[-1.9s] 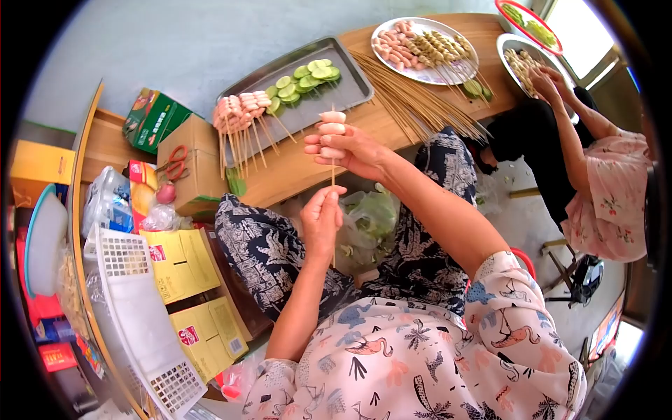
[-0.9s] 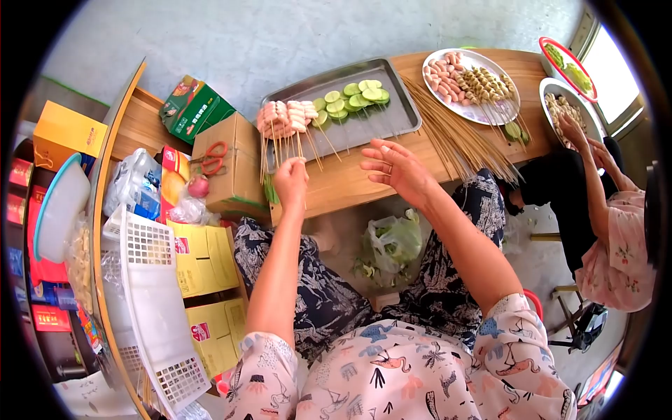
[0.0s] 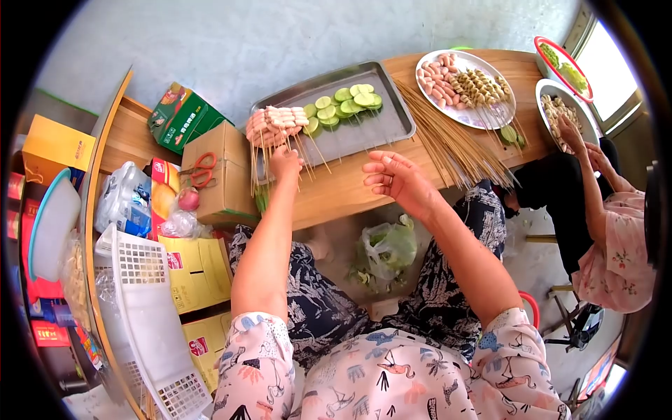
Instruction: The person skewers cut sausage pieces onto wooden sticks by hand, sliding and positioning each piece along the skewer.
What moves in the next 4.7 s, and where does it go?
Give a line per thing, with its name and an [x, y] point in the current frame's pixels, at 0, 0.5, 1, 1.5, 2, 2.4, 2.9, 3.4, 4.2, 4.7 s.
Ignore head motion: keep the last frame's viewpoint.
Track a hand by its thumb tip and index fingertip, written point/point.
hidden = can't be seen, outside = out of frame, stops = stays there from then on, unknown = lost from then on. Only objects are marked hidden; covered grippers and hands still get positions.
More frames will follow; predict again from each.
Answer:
thin wooden skewer stick: hidden hidden hidden hidden hidden hidden [460, 152] [271, 165] [325, 186] [328, 185]
left hand: [294, 151]/[288, 147] [262, 195]/[257, 182] [259, 219]/[255, 214] [265, 217]/[262, 212] [274, 215]/[269, 209] [278, 213]/[273, 207] [279, 209]/[276, 204] [275, 161]/[284, 153] [322, 169]/[333, 170] [328, 172]/[339, 174]
right hand: [387, 159]/[373, 156] [376, 173]/[367, 170] [447, 114]/[432, 112] [491, 179]/[491, 180] [468, 162]/[471, 162] [465, 159]/[468, 159] [466, 154]/[467, 154] [358, 206]/[363, 202] [437, 105]/[434, 93] [435, 90]/[435, 83]

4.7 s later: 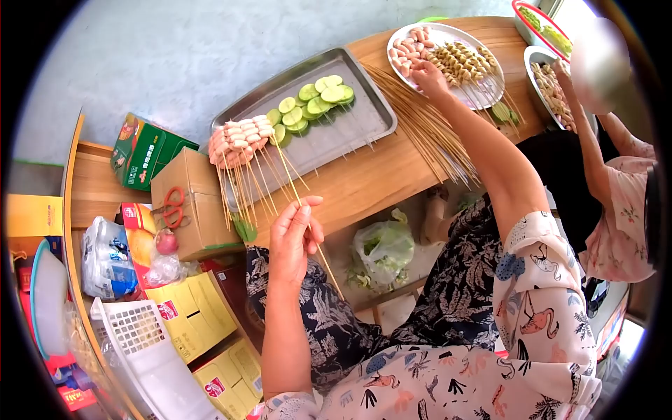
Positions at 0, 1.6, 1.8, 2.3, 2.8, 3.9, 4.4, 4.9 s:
thin wooden skewer stick: [309, 218] hidden [390, 289] [393, 287] [385, 278] [369, 256] [258, 261] [261, 252]
small pink sausage piece: [416, 65] [384, 146] [385, 144] [381, 157] [378, 160] [366, 205] [225, 208] [239, 207]
right hand: [414, 72]/[413, 64] [390, 153]/[378, 148] [395, 149]/[377, 144] [403, 147]/[382, 144] [411, 143]/[374, 137] [381, 189]/[348, 202] [397, 145]/[394, 147] [401, 67]/[398, 57]

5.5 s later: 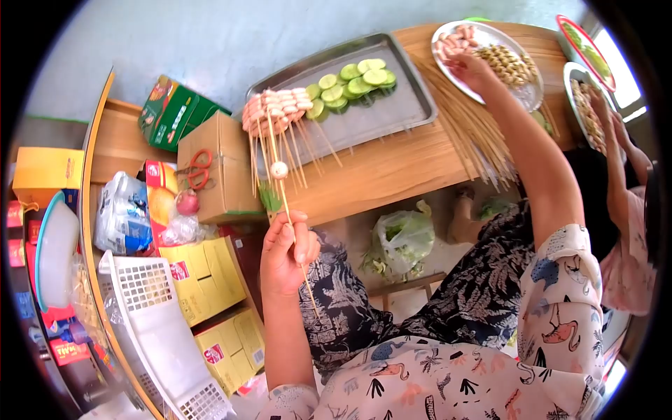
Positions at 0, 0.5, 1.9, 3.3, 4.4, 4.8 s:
thin wooden skewer stick: [289, 217] [339, 245] [408, 261] [396, 246] [396, 234] [388, 231]
small pink sausage piece: [279, 170] [336, 199] [419, 210] [405, 189] [405, 199] [392, 194]
small pink sausage piece: [449, 62] [442, 97] [428, 132] [407, 163] [407, 171] [391, 173]
left hand: [284, 226]/[302, 216] [337, 257]/[353, 246] [409, 267]/[420, 261] [399, 250]/[409, 242] [400, 241]/[406, 232] [390, 240]/[399, 229]
right hand: [449, 55]/[447, 56] [449, 106]/[438, 96] [443, 127]/[432, 120] [432, 155]/[401, 141] [418, 162]/[391, 169] [408, 163]/[372, 165]

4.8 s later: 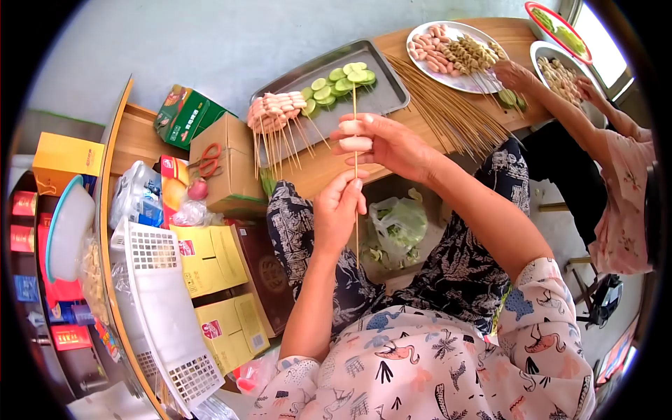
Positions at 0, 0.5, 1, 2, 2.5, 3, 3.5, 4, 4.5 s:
thin wooden skewer stick: [356, 176] [274, 175] [301, 166] [304, 154] [309, 161] [321, 167] [334, 167] stops
small pink sausage piece: [355, 144] [263, 139] [295, 129] [299, 133] [305, 132] [320, 134] [335, 137] stops
small pink sausage piece: [352, 127] [259, 127] [292, 116] [296, 120] [304, 119] [318, 120] [336, 123] stops
small pink sausage piece: hidden hidden hidden hidden [419, 50] [349, 69] [354, 73] [350, 79] [346, 79]
left hand: [358, 183]/[366, 176] [268, 168]/[281, 158] [298, 160]/[309, 155] [302, 162]/[314, 158] [308, 163]/[320, 158] [321, 169]/[332, 164] [334, 171]/[345, 167] [336, 174]/[347, 172] [335, 174]/[347, 172]
right hand: [362, 116]/[339, 125] [449, 77]/[440, 76] [460, 119]/[464, 120] [430, 66]/[433, 63] [420, 48]/[421, 48] [359, 64]/[354, 62] [367, 65]/[351, 65] [362, 71]/[342, 71] [359, 70]/[340, 72]

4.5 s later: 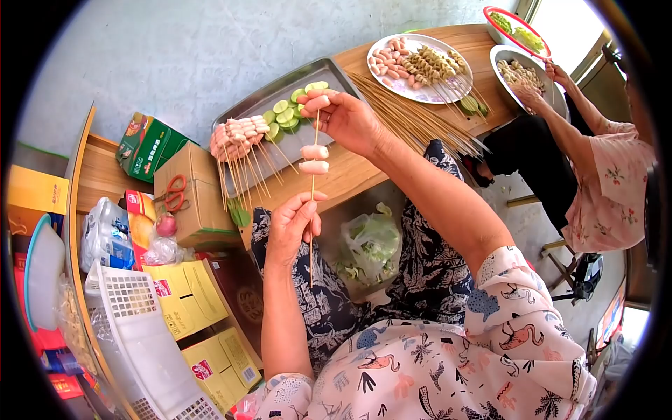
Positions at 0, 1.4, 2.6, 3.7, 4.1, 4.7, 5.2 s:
thin wooden skewer stick: [313, 195] [306, 196] [305, 194] [309, 195] [308, 195] [299, 190] [275, 190]
small pink sausage piece: [314, 167] [305, 166] [301, 164] [307, 166] [307, 164] [293, 160] [279, 159]
small pink sausage piece: [314, 152] [305, 151] [299, 150] [304, 151] [304, 151] [289, 148] [276, 147]
small pink sausage piece: [317, 103] [303, 122] [297, 136] [304, 136] [300, 135] [286, 132] [273, 133]
left hand: [313, 202]/[324, 198] [307, 201]/[318, 197] [308, 196]/[317, 192] [312, 197]/[319, 194] [311, 197]/[319, 193] [300, 192]/[309, 185] [275, 181]/[283, 175]
right hand: [330, 93]/[311, 95] [314, 111]/[295, 110] [298, 151]/[283, 151] [302, 141]/[287, 137] [306, 128]/[287, 137] [268, 395]/[226, 377] [300, 173]/[294, 165]

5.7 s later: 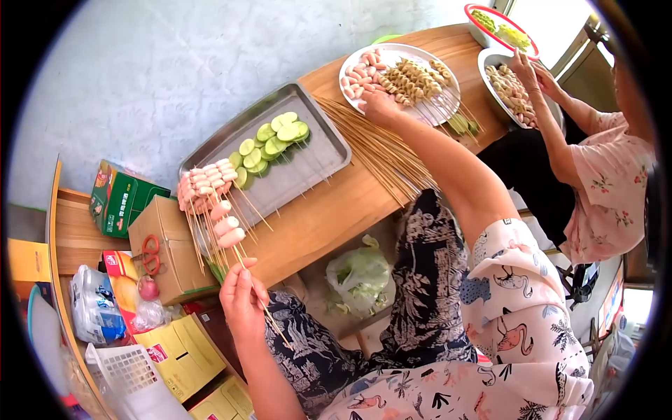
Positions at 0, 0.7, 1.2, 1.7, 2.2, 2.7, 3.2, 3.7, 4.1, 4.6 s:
thin wooden skewer stick: [243, 264] [256, 270] [280, 278] stops
small pink sausage piece: [231, 238] [245, 240] [275, 250] [285, 245] [284, 246] [283, 246] [286, 246] [284, 247] stops
small pink sausage piece: [226, 226] [239, 227] [272, 235] [283, 231] [282, 231] [281, 232] [284, 232] [282, 233] [280, 233] [276, 232]
small pink sausage piece: [220, 210] [234, 211] [270, 218] [281, 214] [281, 214] [279, 214] [283, 214] [280, 216] [277, 215] [274, 216]
small pink sausage piece: hidden [319, 102] [285, 167] [285, 170] [281, 174] [279, 182] [282, 182] [280, 195] [280, 196] [275, 200]
left hand: [242, 270]/[252, 261] [258, 276]/[268, 266] [282, 288]/[292, 279] [291, 283]/[300, 274] [290, 283]/[300, 275] [288, 283]/[298, 274] [290, 284]/[300, 275] [289, 283]/[298, 275] stops
right hand: [361, 105]/[365, 101] [321, 100]/[317, 99] [297, 162]/[284, 159] [295, 162]/[288, 165] [289, 170]/[282, 167] [282, 179]/[277, 175] [289, 174]/[273, 183] [283, 188]/[272, 198] [276, 207]/[267, 208] [276, 217]/[267, 217]

